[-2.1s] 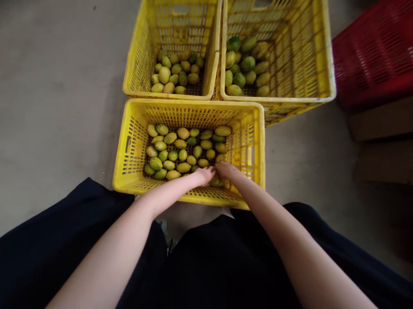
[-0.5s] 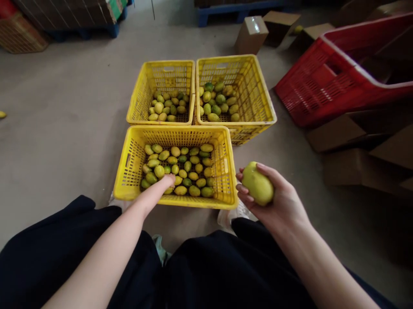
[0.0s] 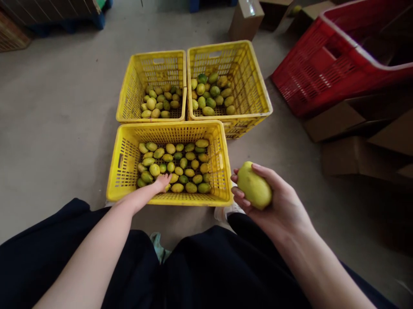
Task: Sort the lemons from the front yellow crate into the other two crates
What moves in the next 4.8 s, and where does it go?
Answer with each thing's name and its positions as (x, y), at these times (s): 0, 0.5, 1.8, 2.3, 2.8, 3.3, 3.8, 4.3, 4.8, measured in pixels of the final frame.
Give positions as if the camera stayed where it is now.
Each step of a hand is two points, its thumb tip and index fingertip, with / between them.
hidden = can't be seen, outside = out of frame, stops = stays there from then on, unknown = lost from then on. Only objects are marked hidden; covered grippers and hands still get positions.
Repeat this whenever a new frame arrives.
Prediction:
yellow-green pear-shaped lemon: (254, 185) (244, 183) (138, 170) (140, 167) (164, 114) (168, 134) (171, 133) (161, 141) (172, 149)
plump pale yellow lemon: hidden hidden (120, 168) (119, 161) (126, 114) (135, 129) (137, 133) (141, 133) (140, 138)
left hand: (176, 174)/(172, 175) (174, 183)/(170, 175) (109, 162)/(113, 156) (114, 164)/(115, 146) (119, 113)/(126, 111) (130, 132)/(136, 122) (129, 134)/(139, 123) (116, 117)/(146, 120) (129, 135)/(146, 127)
right hand: (249, 164)/(245, 169) (236, 163)/(234, 168) (131, 179)/(144, 160) (140, 171)/(147, 159) (155, 125)/(173, 101) (162, 141)/(171, 125) (171, 142)/(188, 129) (166, 145)/(175, 125) (162, 150)/(170, 136)

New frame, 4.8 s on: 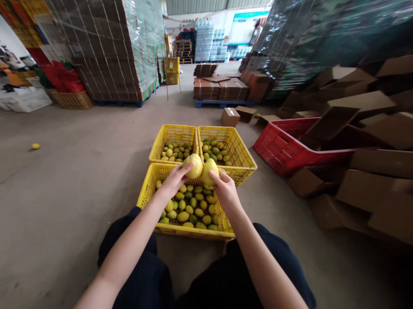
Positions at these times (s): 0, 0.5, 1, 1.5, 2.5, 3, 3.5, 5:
yellow-green pear-shaped lemon: (210, 173) (209, 169) (208, 175) (218, 177) (200, 178) (179, 202) hidden hidden
plump pale yellow lemon: (193, 166) (194, 161) (193, 166) (185, 167) (174, 172) (148, 164) (148, 165) hidden
left hand: (194, 162)/(193, 162) (186, 156)/(187, 158) (196, 163)/(193, 161) (178, 159)/(192, 156) (168, 165)/(173, 157) (140, 158)/(144, 150) (140, 161)/(146, 151) (180, 184)/(182, 186)
right hand: (208, 171)/(206, 167) (214, 169)/(213, 167) (209, 170)/(206, 170) (221, 168)/(219, 169) (203, 173)/(200, 168) (176, 174)/(180, 182) (178, 184)/(182, 182) (184, 236)/(183, 230)

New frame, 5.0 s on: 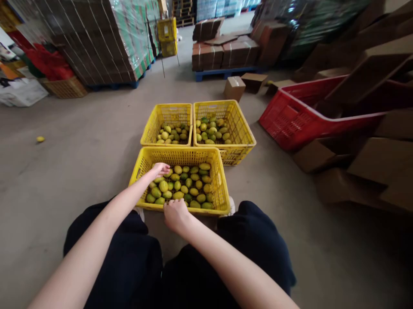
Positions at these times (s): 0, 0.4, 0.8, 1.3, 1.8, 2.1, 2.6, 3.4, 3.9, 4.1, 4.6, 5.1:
large oblong yellowish lemon: hidden hidden hidden (198, 163) (242, 170) (262, 183) (251, 178) (191, 159) (181, 154) (182, 149) (173, 139) (172, 136)
light green lemon: hidden hidden hidden hidden hidden hidden hidden (166, 156) (163, 152) (159, 145) (157, 138) (157, 135)
left hand: (170, 166)/(173, 168) (163, 190)/(161, 185) (171, 185)/(165, 180) (173, 145)/(180, 149) (190, 179)/(189, 180) (196, 173)/(195, 170) (197, 175)/(194, 169) (159, 153)/(170, 158) (161, 154)/(166, 154) (158, 149)/(163, 147) (154, 139)/(154, 140) (153, 136)/(152, 137)
right hand: (168, 214)/(169, 209) (179, 197)/(179, 190) (186, 186)/(189, 178) (192, 149)/(190, 153) (242, 158)/(240, 159) (262, 172)/(260, 171) (252, 165)/(249, 167) (196, 153)/(186, 155) (173, 165)/(187, 145) (174, 160)/(187, 139) (167, 149)/(184, 136) (167, 146)/(182, 132)

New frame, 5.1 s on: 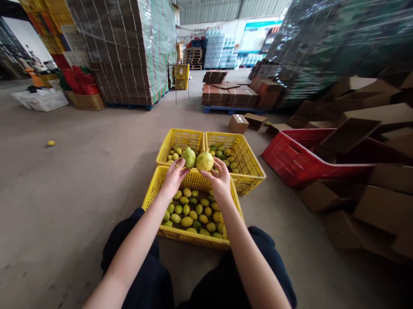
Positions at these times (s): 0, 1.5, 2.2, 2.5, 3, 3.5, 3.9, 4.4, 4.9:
large oblong yellowish lemon: (205, 162) (207, 174) (206, 177) (209, 178) (209, 183) (211, 188) (215, 185) (214, 176) (209, 174)
light green lemon: (188, 158) (190, 170) (190, 173) (193, 175) (192, 179) (194, 186) (196, 181) (193, 172) (188, 164)
left hand: (186, 159)/(183, 159) (188, 164)/(187, 167) (192, 167)/(194, 168) (191, 166)/(201, 175) (190, 171)/(197, 186) (195, 178)/(197, 197) (203, 181)/(198, 182) (199, 180)/(191, 168) (183, 166)/(184, 162)
right hand: (201, 171)/(212, 159) (214, 169)/(206, 170) (207, 171)/(206, 173) (214, 167)/(204, 176) (215, 170)/(206, 181) (214, 176)/(210, 187) (216, 177)/(215, 179) (207, 180)/(222, 175) (216, 175)/(219, 175)

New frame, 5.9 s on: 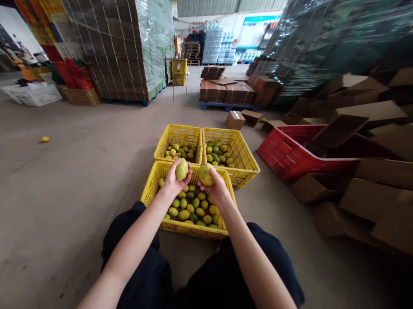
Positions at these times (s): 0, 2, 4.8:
large oblong yellowish lemon: (206, 174) (228, 175) hidden
right hand: (208, 166)/(204, 170) (232, 168)/(222, 165) (218, 213)/(213, 209)

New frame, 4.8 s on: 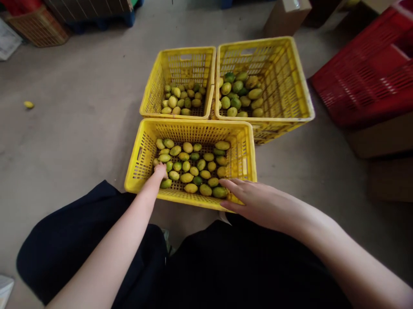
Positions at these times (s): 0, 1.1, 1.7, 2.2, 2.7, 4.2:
bumpy green-yellow lemon: hidden (262, 176) (292, 177) (269, 166) (228, 129) (211, 131)
small bright yellow lemon: (177, 166) (177, 166) (186, 166) (189, 151) (138, 108) (156, 117)
left hand: (174, 180)/(169, 169) (186, 172)/(183, 173) (192, 168)/(187, 166) (191, 154)/(185, 149) (116, 105)/(131, 99) (142, 118)/(153, 117)
right hand: (222, 198)/(217, 186) (244, 186)/(251, 164) (273, 182)/(279, 164) (245, 180)/(266, 153) (211, 139)/(227, 121) (211, 130)/(212, 125)

